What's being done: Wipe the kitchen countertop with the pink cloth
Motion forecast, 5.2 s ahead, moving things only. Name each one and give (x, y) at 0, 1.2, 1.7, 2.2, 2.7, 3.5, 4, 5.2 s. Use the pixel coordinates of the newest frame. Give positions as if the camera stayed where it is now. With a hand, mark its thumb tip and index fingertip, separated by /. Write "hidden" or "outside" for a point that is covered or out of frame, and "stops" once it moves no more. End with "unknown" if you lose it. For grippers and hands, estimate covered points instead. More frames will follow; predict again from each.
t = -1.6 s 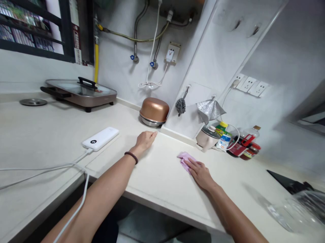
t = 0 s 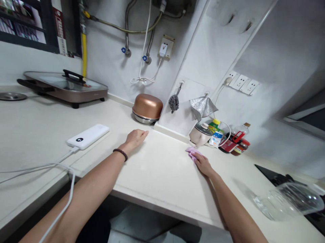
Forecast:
pink cloth: (192, 153) (189, 171) (187, 171) (182, 162) (163, 144) (182, 165) (179, 167) (189, 153)
clear plastic water bottle: (287, 201) (287, 201) (287, 201) (240, 183) (207, 171) (263, 186) (292, 205) (292, 205)
left hand: (148, 132)/(142, 141) (161, 145)/(158, 152) (182, 166)/(176, 166) (181, 167)/(184, 164) (164, 151)/(164, 148) (182, 169)/(185, 167) (170, 135)/(170, 144) (183, 152)/(186, 136)
right hand: (194, 159)/(191, 155) (194, 182)/(188, 177) (235, 189)/(241, 185) unknown

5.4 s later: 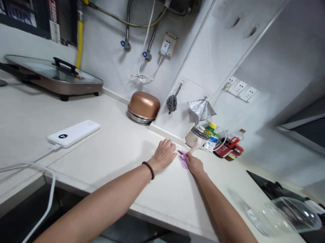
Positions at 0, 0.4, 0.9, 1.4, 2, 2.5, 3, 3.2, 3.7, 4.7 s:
pink cloth: (183, 160) (198, 202) (198, 161) (200, 163) (221, 190) (210, 163) (203, 178) (206, 179) (203, 178) hidden
left hand: (175, 153)/(175, 149) (170, 155)/(174, 156) (179, 155)/(176, 157) (173, 151)/(173, 150) (179, 157)/(175, 163) (178, 158)/(175, 161) (175, 154)/(174, 154) (174, 151)/(173, 152) (175, 152)/(174, 153) (175, 157)/(172, 159)
right hand: (186, 157)/(186, 157) (200, 195)/(201, 199) (200, 158)/(202, 160) (202, 161)/(204, 162) (225, 189)/(226, 190) (213, 162)/(214, 163) (204, 175)/(205, 174) (211, 172)/(212, 177) (206, 173)/(206, 172) unknown

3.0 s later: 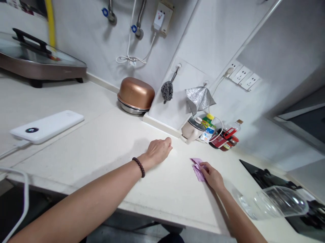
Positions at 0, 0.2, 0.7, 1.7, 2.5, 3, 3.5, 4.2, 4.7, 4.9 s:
pink cloth: (199, 169) (201, 170) (199, 169) hidden (222, 199) (222, 188) (222, 191) (223, 195) (183, 199) (192, 190)
left hand: (170, 147)/(169, 147) (169, 144)/(168, 145) (170, 145)/(169, 146) (170, 150)/(167, 152) (168, 149)/(162, 154) (171, 155)/(166, 160) (170, 154)/(166, 157) (166, 151)/(162, 155) stops
right hand: (200, 166)/(200, 166) (207, 164)/(207, 168) (202, 165)/(202, 163) unknown

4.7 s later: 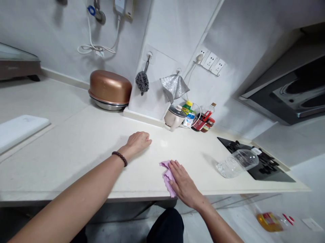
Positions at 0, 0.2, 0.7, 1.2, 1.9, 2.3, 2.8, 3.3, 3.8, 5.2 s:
pink cloth: (169, 178) (178, 169) (197, 144) (166, 135) (198, 154) (171, 153) (143, 177) (201, 173) (161, 150) (130, 132)
left hand: (149, 141)/(146, 145) (148, 142)/(145, 146) (152, 144)/(149, 147) (151, 143)/(149, 146) (145, 140)/(145, 143) (147, 140)/(147, 143) (143, 139)/(141, 142) (145, 134)/(143, 138) (144, 122)/(138, 129) (161, 140)/(156, 145)
right hand: (171, 183)/(170, 165) (180, 172)/(178, 158) (197, 144)/(198, 143) (167, 136)/(166, 131) (200, 155)/(199, 150) (172, 156)/(172, 147) (144, 180)/(141, 162) (204, 177)/(202, 166) (162, 151)/(160, 143) unknown

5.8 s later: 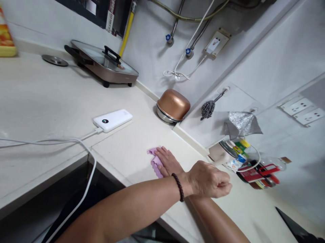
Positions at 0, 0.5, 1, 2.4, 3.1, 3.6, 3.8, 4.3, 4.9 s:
pink cloth: (156, 162) (162, 135) (124, 152) (173, 200) (228, 199) (178, 175) (181, 174) (181, 171) (188, 187)
left hand: (229, 185)/(217, 187) (231, 188)/(221, 190) (234, 178)/(218, 181) (199, 129)/(189, 137) (198, 151)/(192, 154) (198, 159)/(192, 160) (194, 152)/(189, 154) (191, 149)/(188, 152) (188, 181)/(188, 179)
right hand: (158, 165)/(155, 152) (163, 136)/(163, 129) (128, 156)/(123, 141) (176, 207)/(170, 186) (235, 204)/(233, 197) (180, 174)/(180, 162) (181, 174)/(183, 159) (184, 172)/(183, 168) (213, 166)/(205, 168)

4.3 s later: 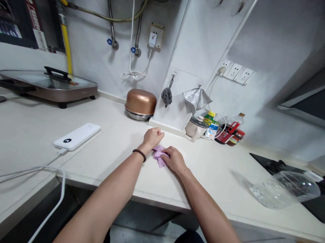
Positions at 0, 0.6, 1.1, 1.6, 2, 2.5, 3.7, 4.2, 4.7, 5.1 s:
pink cloth: (160, 156) (168, 166) (161, 150) (154, 143) (169, 151) (129, 126) (135, 126) (171, 139) (128, 130) (166, 152)
left hand: (162, 134)/(159, 138) (167, 161)/(167, 160) (158, 146)/(162, 145) (155, 141)/(155, 139) (169, 156)/(166, 151) (132, 137)/(130, 133) (147, 132)/(138, 125) (173, 148)/(170, 139) (140, 137)/(130, 127) (175, 167)/(170, 150)
right hand: (162, 155)/(161, 153) (182, 140)/(179, 145) (175, 146)/(173, 148) (177, 146)/(175, 148) (177, 144)/(175, 146) (180, 146)/(182, 141) (174, 145)/(174, 140) (177, 145)/(176, 141) (174, 144)/(173, 141) (175, 145)/(174, 142)

